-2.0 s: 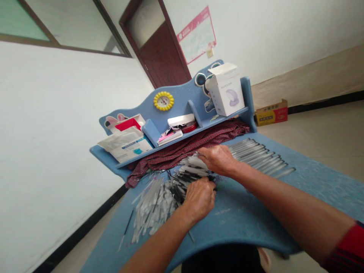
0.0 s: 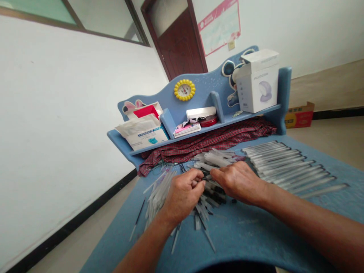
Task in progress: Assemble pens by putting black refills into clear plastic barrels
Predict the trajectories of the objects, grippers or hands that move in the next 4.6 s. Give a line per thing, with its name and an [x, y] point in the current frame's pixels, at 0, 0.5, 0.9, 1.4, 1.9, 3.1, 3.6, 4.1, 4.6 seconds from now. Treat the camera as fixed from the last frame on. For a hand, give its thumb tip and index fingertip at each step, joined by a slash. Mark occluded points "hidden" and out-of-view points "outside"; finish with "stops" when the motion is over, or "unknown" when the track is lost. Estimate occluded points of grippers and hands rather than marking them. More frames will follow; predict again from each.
left hand: [202, 182]/[204, 182] [203, 185]/[205, 185] [204, 186]/[206, 184] [204, 185]/[205, 186] [206, 187]/[205, 183] [206, 188]/[205, 183] [206, 188]/[205, 187] [204, 187]/[205, 190] [198, 188]/[198, 193]

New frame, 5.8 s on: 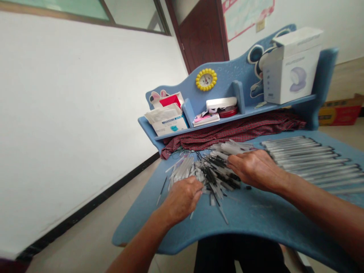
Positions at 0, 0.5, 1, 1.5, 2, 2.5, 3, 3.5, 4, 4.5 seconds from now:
clear plastic pen with black end: [227, 162] [228, 161] [227, 162] [227, 160] [226, 156] [224, 159] [226, 160] [222, 156] stops
left hand: [200, 193]/[202, 196] [214, 198]/[211, 205] [219, 199]/[213, 206] [207, 201]/[207, 205] [205, 181]/[205, 179] [209, 180]/[212, 175] [216, 181]/[218, 170] [211, 174]/[213, 171] [208, 173]/[206, 186] [215, 176]/[210, 189]
right hand: [231, 165]/[237, 168] [231, 164]/[236, 168] [231, 165]/[235, 168] [230, 163]/[234, 167] [234, 142]/[235, 147] [230, 147]/[233, 152] [229, 146]/[236, 155] [228, 146]/[233, 152] [229, 149]/[232, 152] [228, 147]/[233, 155]

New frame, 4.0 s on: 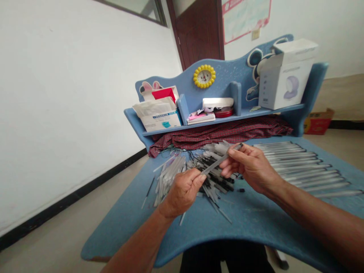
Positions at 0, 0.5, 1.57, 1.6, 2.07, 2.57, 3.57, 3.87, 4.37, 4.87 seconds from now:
clear plastic pen with black end: [221, 161] [221, 160] [298, 151] [298, 152] [314, 174] [331, 188] stops
left hand: [204, 176]/[200, 189] [210, 179]/[205, 192] [207, 176]/[204, 184] [207, 176]/[204, 184] [205, 177]/[203, 184] [195, 173]/[194, 181] [192, 174]/[191, 182] [192, 175]/[191, 183] [192, 196]/[188, 200] [192, 188]/[188, 195]
right hand: [228, 150]/[230, 154] [227, 149]/[231, 158] [297, 149]/[299, 155] [299, 148]/[301, 153] [308, 159]/[309, 165] [310, 164]/[313, 177] [241, 168]/[240, 174] [228, 160]/[230, 163] [225, 163]/[232, 167] [217, 149]/[223, 156]

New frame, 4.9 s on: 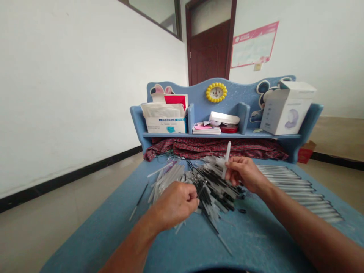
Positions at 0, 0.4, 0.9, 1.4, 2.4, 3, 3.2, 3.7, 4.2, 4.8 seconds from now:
clear plastic pen barrel: [226, 160] [220, 166] [213, 174] [209, 174] [226, 161] [231, 156] [231, 155] [231, 156] [211, 179] [212, 181]
black pen refill: [200, 193] [200, 197] [193, 196] [189, 196] hidden hidden hidden hidden hidden hidden
small black pen tip: hidden hidden hidden hidden hidden hidden hidden [229, 182] [203, 160] [205, 162]
left hand: [194, 202]/[190, 210] [199, 202]/[195, 209] [202, 190]/[199, 195] [203, 187]/[199, 190] [211, 199]/[212, 201] [237, 212]/[234, 214] [244, 210]/[240, 212] [233, 185]/[228, 182] [205, 165]/[201, 162] [209, 168]/[204, 165]
right hand: [224, 163]/[228, 172] [217, 168]/[219, 172] [210, 176]/[213, 182] [213, 177]/[213, 175] [224, 165]/[223, 168] [230, 160]/[230, 164] [229, 159]/[230, 163] [230, 159]/[231, 164] [212, 194]/[224, 194] [211, 193]/[219, 195]

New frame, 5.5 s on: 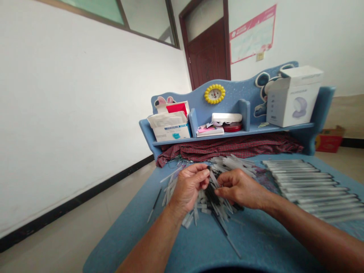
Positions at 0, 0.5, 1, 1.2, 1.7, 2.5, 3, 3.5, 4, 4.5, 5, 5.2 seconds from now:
clear plastic pen barrel: [216, 184] [214, 185] [214, 184] [215, 183] [214, 184] [215, 187] [214, 184] [213, 177] stops
left hand: [211, 172]/[208, 169] [210, 170]/[208, 172] [209, 170]/[210, 171] [209, 170]/[211, 171] [209, 172]/[209, 170] [210, 175]/[209, 174] [207, 172]/[206, 173] [204, 169]/[204, 168] [206, 170]/[206, 169] [207, 170]/[207, 170] stops
right hand: [217, 194]/[227, 194] [217, 195]/[225, 195] [217, 193]/[227, 194] [217, 193]/[226, 194] [219, 195]/[229, 196] [220, 200]/[230, 204] [217, 194]/[224, 197] [215, 177]/[217, 183] [212, 180]/[217, 182] [212, 177]/[218, 183] [211, 182]/[216, 180] [212, 177]/[216, 184]

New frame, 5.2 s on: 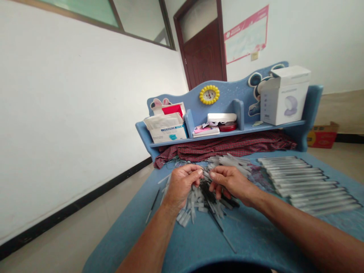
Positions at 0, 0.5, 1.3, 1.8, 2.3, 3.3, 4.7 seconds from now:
clear plastic pen barrel: [209, 177] [209, 176] [215, 171] [224, 164] [223, 164] [222, 165] [230, 161]
left hand: [204, 171]/[203, 171] [204, 172]/[204, 171] [206, 171]/[208, 171] [220, 191]/[224, 195] [224, 208]/[224, 208] [223, 204]/[227, 209] [227, 190]/[223, 187]
right hand: [207, 176]/[211, 183] [207, 179]/[213, 180] [213, 175]/[218, 177] [222, 164]/[227, 166] [222, 165]/[227, 168] [220, 168]/[226, 170] [231, 147]/[236, 149]

